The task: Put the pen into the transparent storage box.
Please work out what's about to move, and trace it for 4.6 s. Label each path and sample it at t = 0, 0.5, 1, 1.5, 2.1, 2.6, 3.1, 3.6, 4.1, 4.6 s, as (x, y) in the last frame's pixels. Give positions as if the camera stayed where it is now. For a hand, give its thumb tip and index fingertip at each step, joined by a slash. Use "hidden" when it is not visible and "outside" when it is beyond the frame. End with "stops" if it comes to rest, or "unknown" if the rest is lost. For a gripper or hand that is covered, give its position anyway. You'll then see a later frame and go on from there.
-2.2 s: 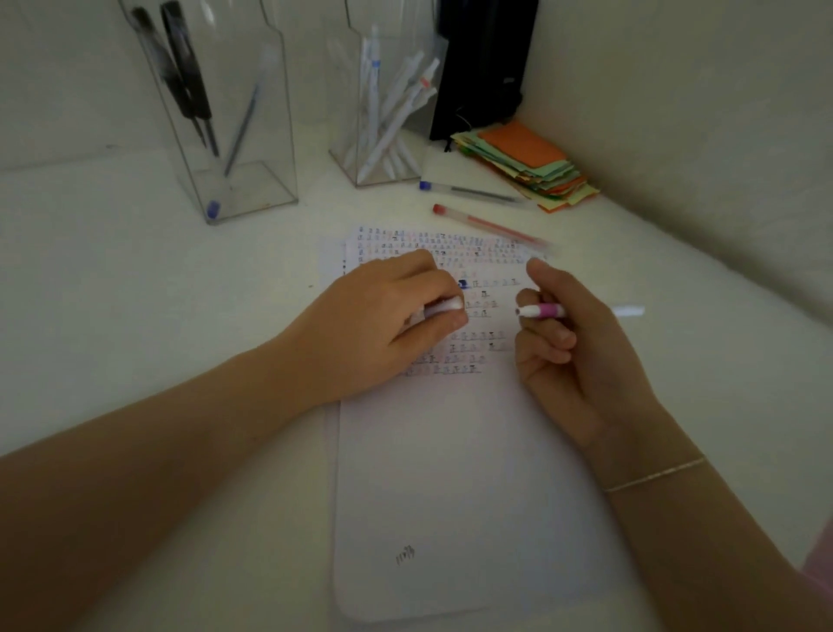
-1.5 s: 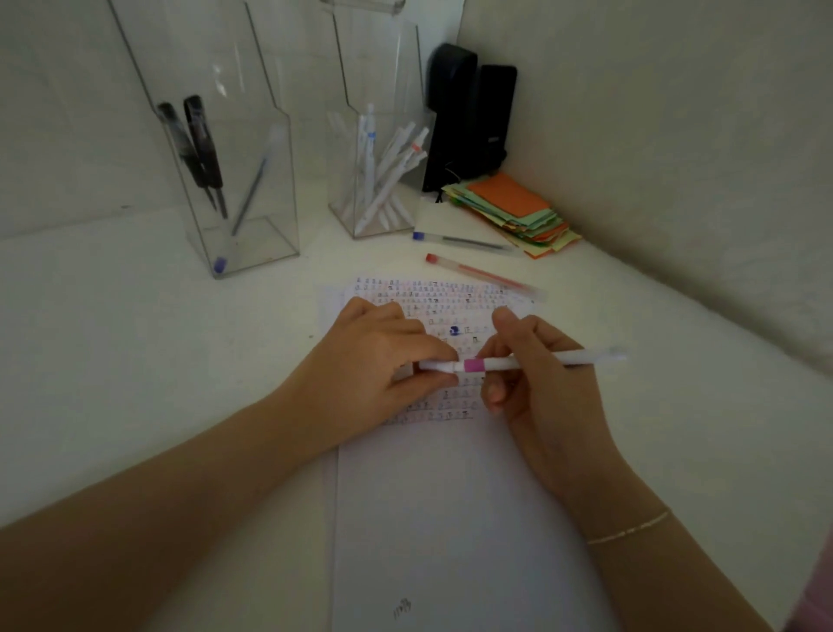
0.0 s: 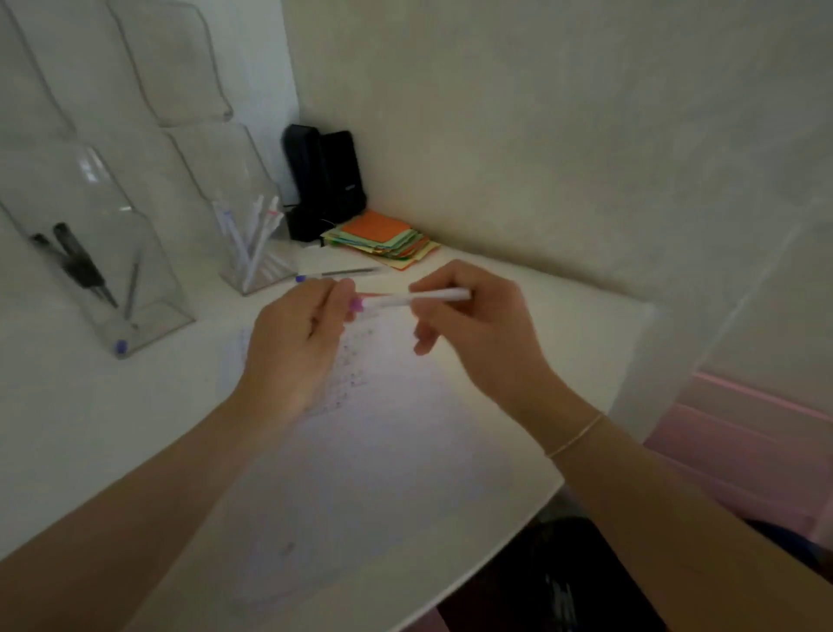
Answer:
red pen: (375, 295) (375, 295) (375, 295) (375, 295) (329, 292) (282, 287) (316, 288) (395, 258) (407, 328) (400, 333)
left hand: (343, 280)/(357, 301) (633, 409)/(619, 381) (613, 376)/(599, 365) (307, 344)/(315, 347) (293, 342)/(300, 349) (286, 316)/(288, 320) (285, 322)/(304, 323) (289, 331)/(286, 321) (328, 369)/(333, 351) (324, 370)/(331, 350)
right hand: (416, 303)/(413, 298) (705, 496)/(708, 516) (707, 373)/(689, 366) (368, 289)/(352, 275) (344, 290)/(337, 281) (275, 294)/(274, 277) (270, 300)/(289, 307) (342, 253)/(341, 256) (349, 349)/(369, 370) (346, 359)/(363, 378)

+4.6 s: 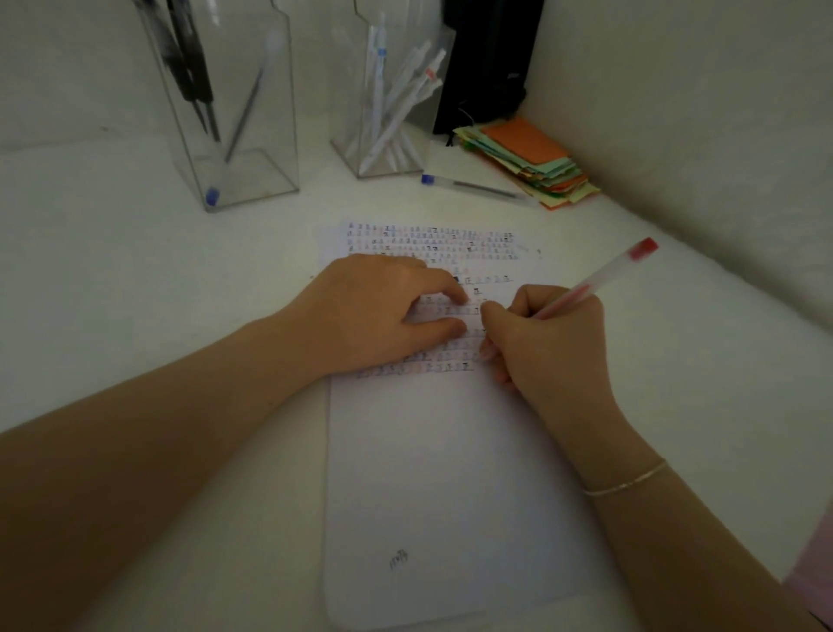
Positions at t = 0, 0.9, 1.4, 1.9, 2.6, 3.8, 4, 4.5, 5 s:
red pen: (570, 300) (570, 300) (630, 306) (563, 299) (510, 274) outside outside (218, 82) (213, 101)
left hand: (469, 319)/(471, 291) (470, 319)/(474, 292) (444, 277)/(469, 245) (451, 287)/(474, 231) (462, 269)/(471, 283) (350, 202)/(351, 165) (356, 224)/(356, 192) (350, 209)/(356, 213) (353, 214)/(359, 196)
right hand: (489, 311)/(506, 342) (488, 310)/(508, 343) (521, 262)/(540, 299) (524, 254)/(522, 277) (566, 240)/(560, 258) outside outside outside outside

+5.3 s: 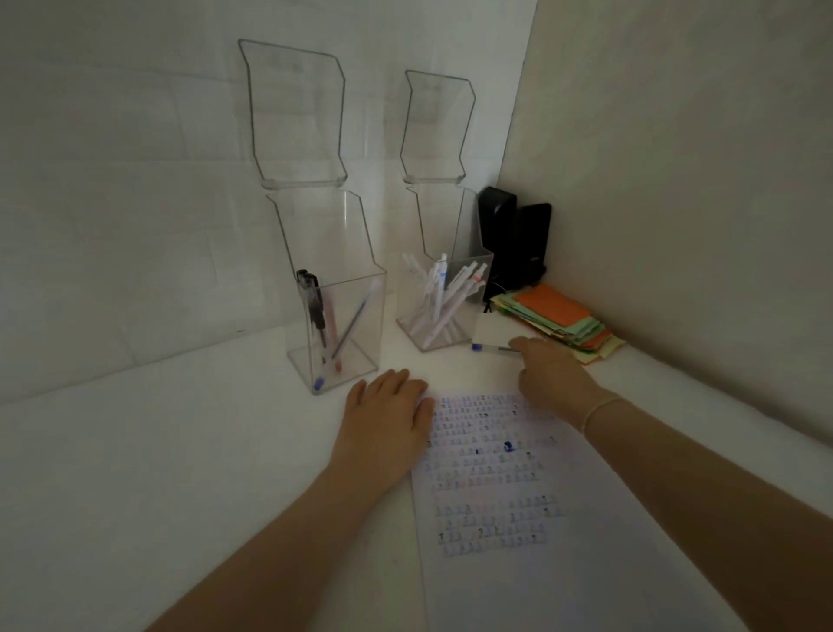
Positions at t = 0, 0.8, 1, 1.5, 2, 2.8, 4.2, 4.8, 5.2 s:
blue pen: (513, 351) (469, 319) (483, 340) (500, 364) (514, 377) (642, 441) (619, 463) stops
left hand: (427, 392)/(426, 372) (445, 370)/(436, 340) (446, 372)/(450, 369) (479, 403)/(460, 427) (498, 417)/(479, 446) (475, 421)/(455, 440) (488, 453)/(446, 453) stops
right hand: (528, 370)/(512, 344) (465, 299)/(469, 311) (436, 326)/(459, 345) (455, 359)/(454, 391) (474, 369)/(465, 409) (565, 415)/(582, 475) (552, 471)/(578, 502) (545, 472)/(568, 508) (546, 473)/(570, 506)

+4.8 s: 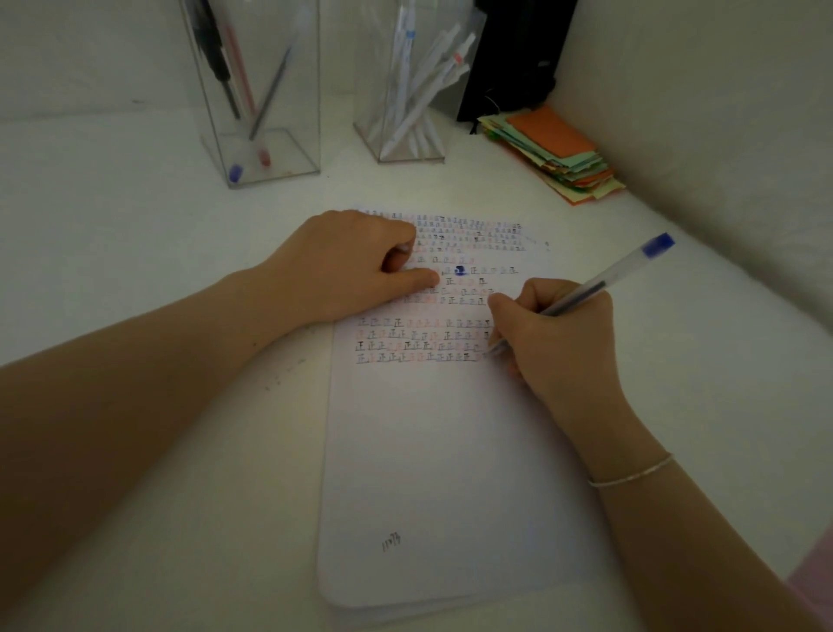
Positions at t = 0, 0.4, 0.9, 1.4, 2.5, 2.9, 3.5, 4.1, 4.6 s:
blue pen: (579, 296) (573, 296) (617, 279) (539, 252) (501, 241) (454, 246) (441, 248) outside (286, 81)
left hand: (436, 272)/(384, 267) (435, 271)/(385, 268) (411, 219)/(420, 239) (425, 244)/(437, 196) (449, 221)/(461, 225) (435, 195)/(431, 240) (440, 221)/(429, 198) (344, 205)/(343, 201) (339, 187)/(343, 178)
right hand: (495, 294)/(511, 333) (496, 296)/(514, 332) (521, 237)/(533, 263) (507, 200)/(498, 221) (479, 171)/(475, 222) (517, 160)/(503, 223) (489, 214)/(484, 171) outside outside

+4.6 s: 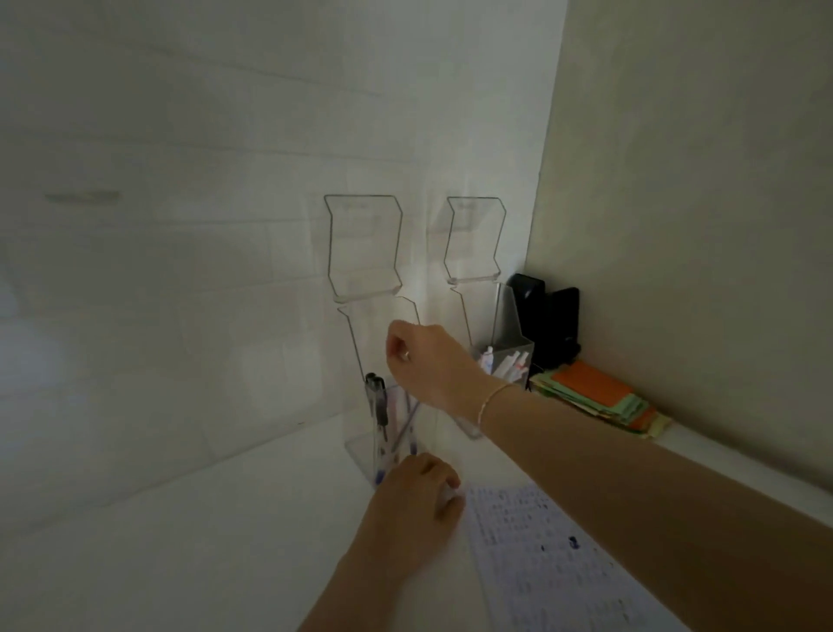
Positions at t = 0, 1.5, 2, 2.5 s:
blue pen: (409, 401) (427, 428) stops
transparent storage box lid: (364, 246) (421, 303) (438, 303) (438, 303)
transparent storage box lid: (475, 238) (475, 237) (477, 241) (498, 307)
left hand: (464, 482)/(462, 471) (473, 264)/(446, 225) (480, 190)/(479, 206) (493, 326)/(505, 270)
right hand: (396, 351)/(392, 356) (514, 240)/(510, 222) (513, 177)/(494, 210) (530, 307)/(527, 283)

